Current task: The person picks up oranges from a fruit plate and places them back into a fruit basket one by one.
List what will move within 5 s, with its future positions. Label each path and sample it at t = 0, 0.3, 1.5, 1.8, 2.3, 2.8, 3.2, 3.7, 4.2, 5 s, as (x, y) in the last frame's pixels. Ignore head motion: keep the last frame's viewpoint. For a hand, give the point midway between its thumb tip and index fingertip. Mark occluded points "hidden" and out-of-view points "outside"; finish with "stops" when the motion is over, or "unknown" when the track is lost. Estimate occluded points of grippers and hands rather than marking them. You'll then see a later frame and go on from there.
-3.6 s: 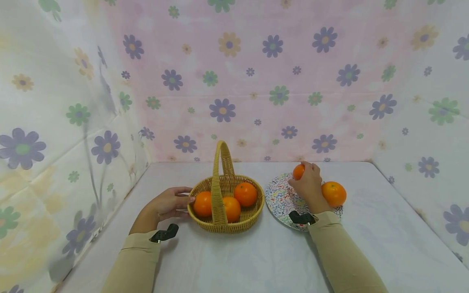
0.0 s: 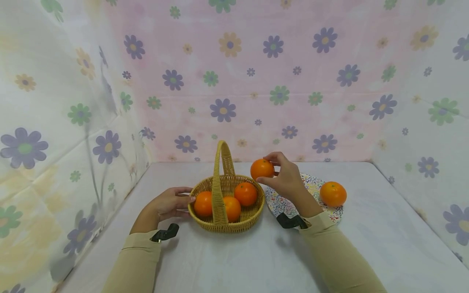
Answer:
orange: (262, 171) (258, 177) (250, 192) (249, 195) (248, 198) stops
orange: (246, 195) (246, 195) (235, 190) (233, 189) (228, 191) stops
right hand: (256, 169) (252, 175) (244, 192) (243, 194) (241, 198) (241, 199) (240, 198) (243, 189) (258, 183) (298, 180)

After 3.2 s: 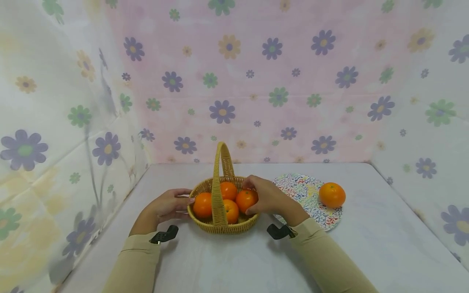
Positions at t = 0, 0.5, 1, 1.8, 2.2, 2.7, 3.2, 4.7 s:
yellowish orange: (332, 195) (332, 195) (332, 195) (332, 195) (332, 195) (332, 195) (331, 193) (305, 182)
right hand: (239, 199) (242, 190) (257, 184) (297, 181) (310, 183) (317, 188) (319, 190) (294, 180)

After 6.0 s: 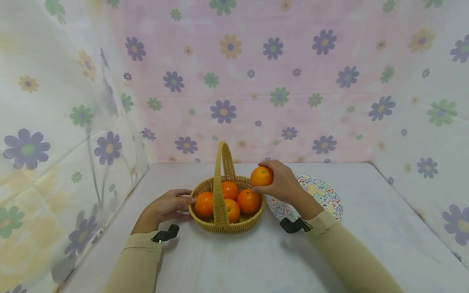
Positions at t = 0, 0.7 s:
yellowish orange: (262, 177) (236, 182)
right hand: (250, 177) (225, 182)

